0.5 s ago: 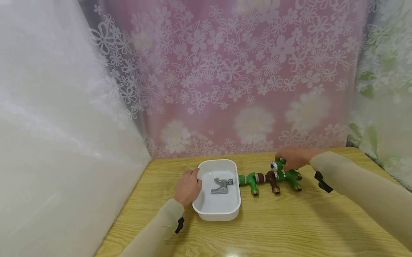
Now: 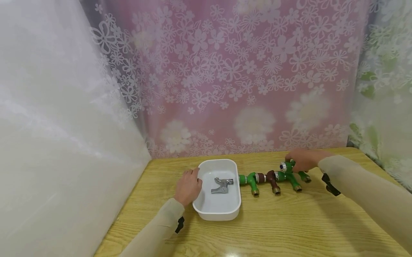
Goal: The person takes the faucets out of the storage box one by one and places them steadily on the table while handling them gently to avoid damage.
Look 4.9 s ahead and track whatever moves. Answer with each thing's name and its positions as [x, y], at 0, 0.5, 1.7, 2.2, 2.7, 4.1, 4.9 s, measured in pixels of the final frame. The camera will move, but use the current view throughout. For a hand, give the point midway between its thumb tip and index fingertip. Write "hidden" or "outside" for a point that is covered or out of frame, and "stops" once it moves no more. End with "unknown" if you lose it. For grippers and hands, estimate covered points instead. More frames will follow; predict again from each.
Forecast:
green faucet: [292, 167] [301, 170] [310, 176] [307, 173] stops
right hand: [291, 167] [300, 169] [306, 173] [303, 170] [285, 169] [228, 181] [225, 185]

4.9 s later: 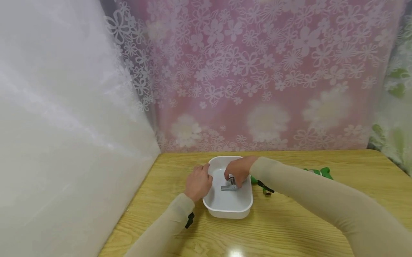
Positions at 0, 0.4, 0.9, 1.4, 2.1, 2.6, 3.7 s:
silver metal faucet: [231, 184] [230, 185] [231, 186] [228, 182] [239, 172] [261, 167] [306, 167]
right hand: [237, 184] [237, 186] [239, 186] [237, 185] [246, 176] [268, 171] [310, 172]

